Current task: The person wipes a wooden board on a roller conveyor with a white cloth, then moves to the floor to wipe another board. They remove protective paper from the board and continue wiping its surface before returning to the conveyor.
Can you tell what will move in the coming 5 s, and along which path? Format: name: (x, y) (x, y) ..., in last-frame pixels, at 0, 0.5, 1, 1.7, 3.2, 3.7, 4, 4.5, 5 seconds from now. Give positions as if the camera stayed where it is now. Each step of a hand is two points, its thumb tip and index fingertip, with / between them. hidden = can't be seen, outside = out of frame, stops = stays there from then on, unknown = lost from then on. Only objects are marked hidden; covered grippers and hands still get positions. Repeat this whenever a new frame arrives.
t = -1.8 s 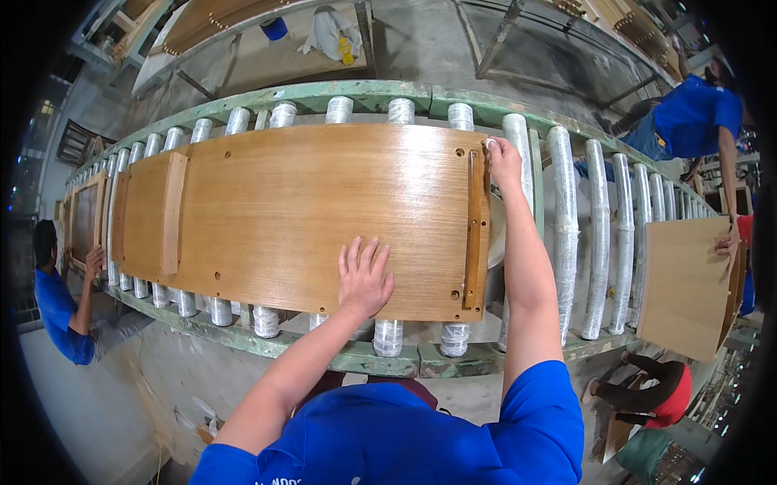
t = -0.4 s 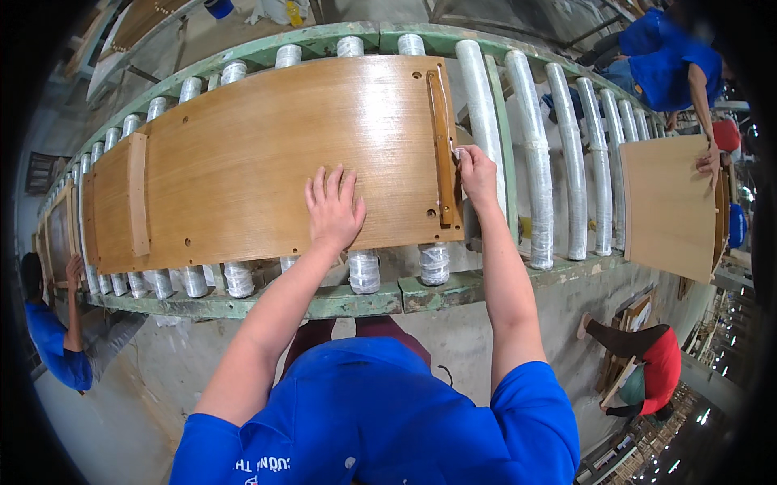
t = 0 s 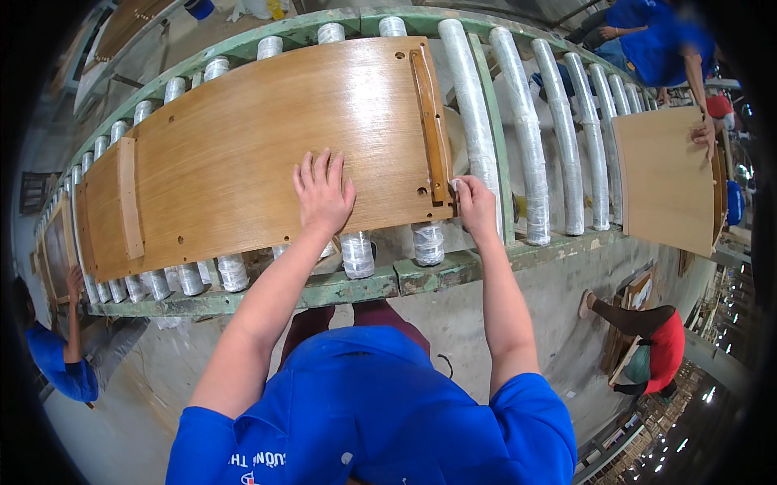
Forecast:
long wooden board with cleats: (253, 155) (253, 155) (291, 144) stops
small white cloth: (454, 184) (461, 206) (481, 208) (251, 214) (209, 220) (213, 201) (232, 133) (229, 97) (227, 90)
thin scraper knife: hidden hidden (472, 249) hidden (219, 270) (221, 249) (239, 177) hidden hidden
left hand: (348, 181)/(339, 154) (355, 179)/(347, 152) (418, 193)/(417, 175) (247, 230)/(249, 229) (203, 230)/(221, 235) (211, 206)/(222, 215) (195, 204)/(186, 194) (198, 211)/(188, 196) (199, 211)/(189, 196)
right hand: (460, 181)/(457, 182) (467, 204)/(464, 204) (488, 208)/(486, 198) (259, 225)/(255, 216) (214, 223)/(210, 222) (211, 204)/(209, 196) (233, 136)/(232, 123) (229, 98)/(229, 89) (227, 88)/(230, 86)

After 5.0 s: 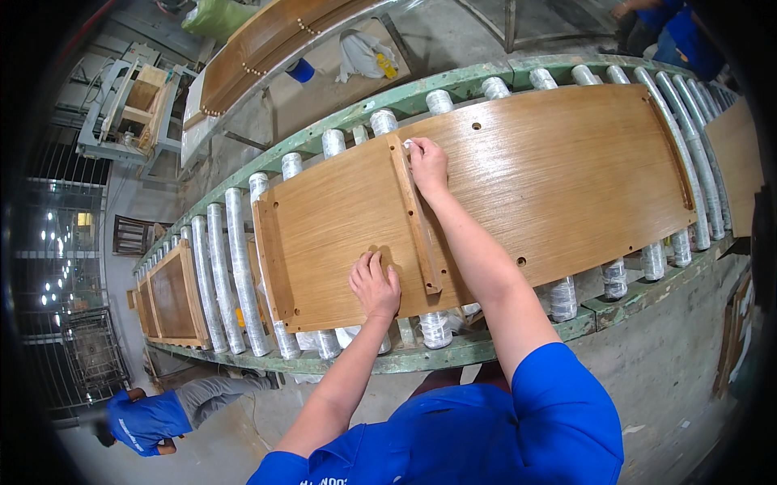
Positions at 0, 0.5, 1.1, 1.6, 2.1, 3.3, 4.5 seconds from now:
small white cloth: (409, 144) (404, 146) (408, 164) (431, 244) (441, 287) (414, 142) (450, 264)
right hand: (411, 142)/(410, 140) (404, 144)/(406, 140) (410, 162)/(411, 163) (435, 246)/(435, 243) (448, 290)/(447, 285) (412, 138)/(416, 140) (452, 263)/(457, 264)

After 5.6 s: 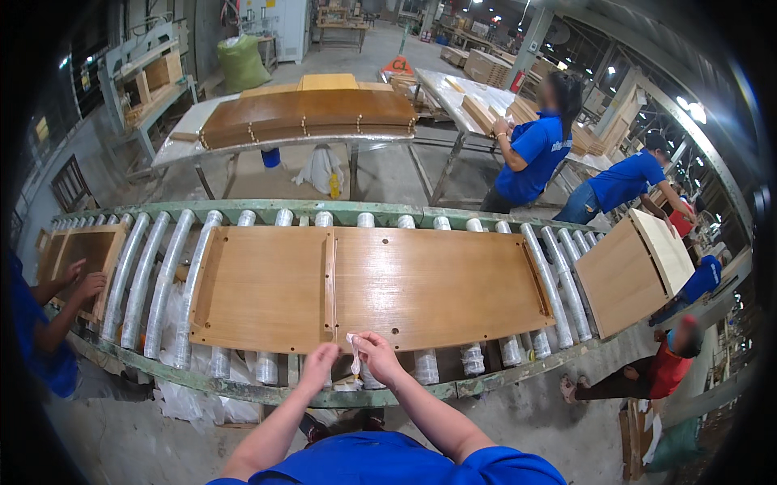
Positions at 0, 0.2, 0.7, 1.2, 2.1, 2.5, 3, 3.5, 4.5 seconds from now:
small white cloth: (353, 346) (355, 339) (358, 325) (338, 324) (357, 313) (322, 319) (254, 281) (218, 283) (203, 303)
thin scraper knife: (356, 367) (369, 367) (373, 362) hidden hidden hidden (268, 303) (231, 297) hidden
left hand: (335, 348)/(338, 346) (356, 347)/(361, 342) (362, 333)/(369, 332) (343, 334)/(347, 332) (360, 316)/(369, 320) (319, 320)/(330, 338) (266, 308)/(265, 316) stops
right hand: (356, 339)/(354, 337) (358, 330)/(355, 329) (368, 330)/(362, 329) (348, 329)/(336, 327) (367, 317)/(358, 312) (329, 323)/(316, 319) (252, 274)/(256, 274) (215, 275)/(213, 277) (202, 306)/(204, 302)

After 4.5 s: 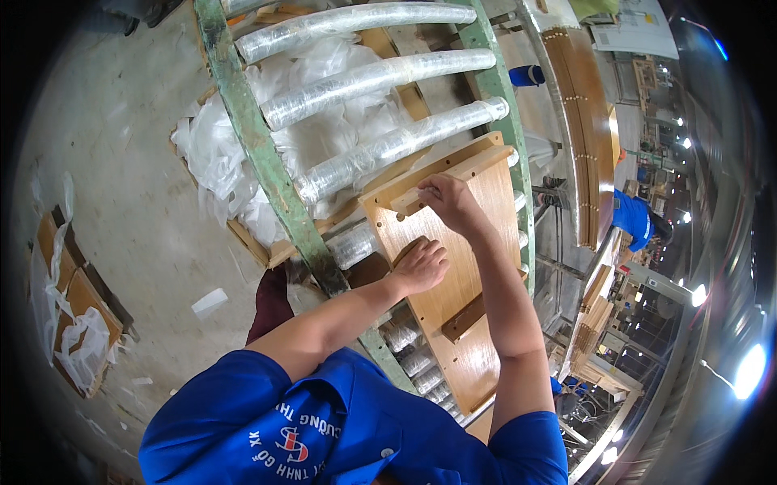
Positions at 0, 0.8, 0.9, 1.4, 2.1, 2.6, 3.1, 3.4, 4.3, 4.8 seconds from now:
small white cloth: (425, 189) hidden hidden hidden hidden hidden (349, 399) hidden hidden hidden
left hand: (444, 271)/(439, 266) (446, 273)/(441, 269) (446, 273)/(441, 269) (447, 275)/(441, 272) (445, 281)/(442, 276) (439, 262)/(431, 258) (422, 265)/(411, 262) (314, 337)/(305, 334) (288, 362)/(282, 362) (269, 355)/(261, 356)
right hand: (423, 195)/(425, 187) (429, 191)/(430, 191) (431, 188)/(432, 190) (478, 165)/(479, 165) (513, 163)/(509, 158) (442, 369)/(438, 365) (352, 394)/(350, 392) (331, 380)/(330, 376) (393, 374)/(393, 370) (411, 344)/(422, 345)

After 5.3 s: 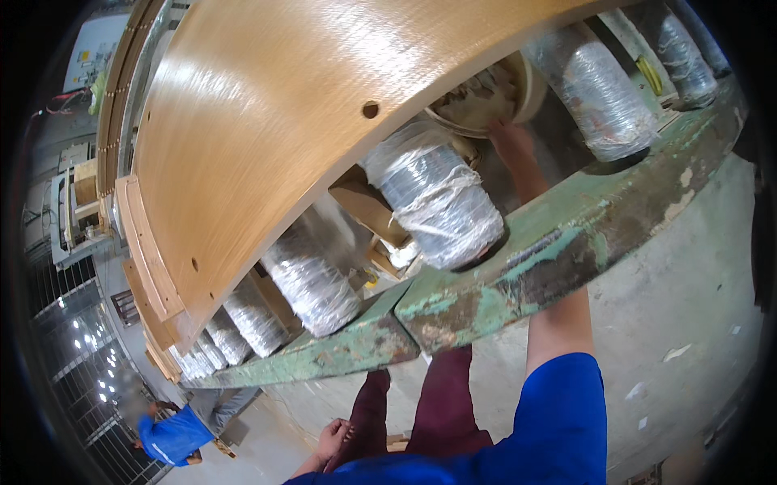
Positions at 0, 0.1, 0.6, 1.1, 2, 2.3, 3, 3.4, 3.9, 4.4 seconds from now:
thin scraper knife: hidden hidden hidden hidden hidden (411, 339) (458, 314) (338, 402) outside outside
cream plastic bucket: (482, 95) (506, 107) (320, 320) stops
pale pink folded sheet: hidden hidden hidden hidden (345, 349) (350, 375) (302, 416) (324, 418) (344, 426) (358, 403)
left hand: (348, 421)/(353, 426) (351, 421)/(356, 426) (359, 405)/(362, 407) (315, 397)/(317, 397) (332, 347)/(347, 340) (346, 375)/(356, 358) (302, 428)/(310, 408) (321, 426)/(327, 402) (334, 419)/(346, 404) (356, 396)/(365, 382)
right hand: (492, 132)/(495, 124) (503, 153)/(507, 140) (496, 286)/(492, 281) (368, 330)/(384, 308) (349, 361)/(350, 354) (392, 333)/(398, 337) (427, 326)/(422, 323) (341, 417)/(345, 402) outside/(390, 7) (373, 7)/(382, 26)

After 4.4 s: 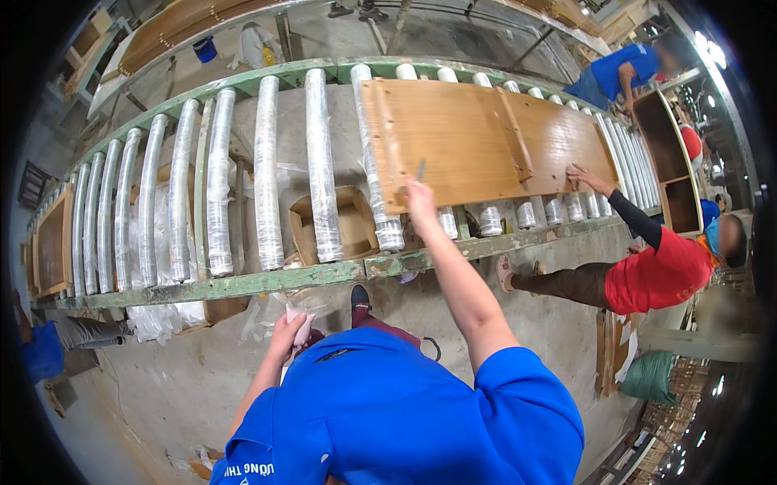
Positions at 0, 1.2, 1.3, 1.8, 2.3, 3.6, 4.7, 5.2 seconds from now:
long wooden board with cleats: (504, 136) (284, 159) (268, 175) stops
thin scraper knife: (420, 172) (358, 140) (323, 176) (298, 276) (292, 283) (281, 288) (282, 288) (296, 285)
pale pink folded sheet: (297, 325) (287, 301) stops
left hand: (304, 315)/(304, 315) (286, 295)/(291, 292) (288, 290)/(293, 288) (287, 284)/(296, 286) (281, 284)/(291, 284) (273, 286)/(286, 285) stops
right hand: (405, 178)/(399, 178) (344, 148)/(341, 151) (321, 188)/(320, 186) (298, 278)/(293, 271) (299, 284)/(290, 278) (293, 287)/(277, 282) (298, 287)/(281, 283) (317, 284)/(299, 280)

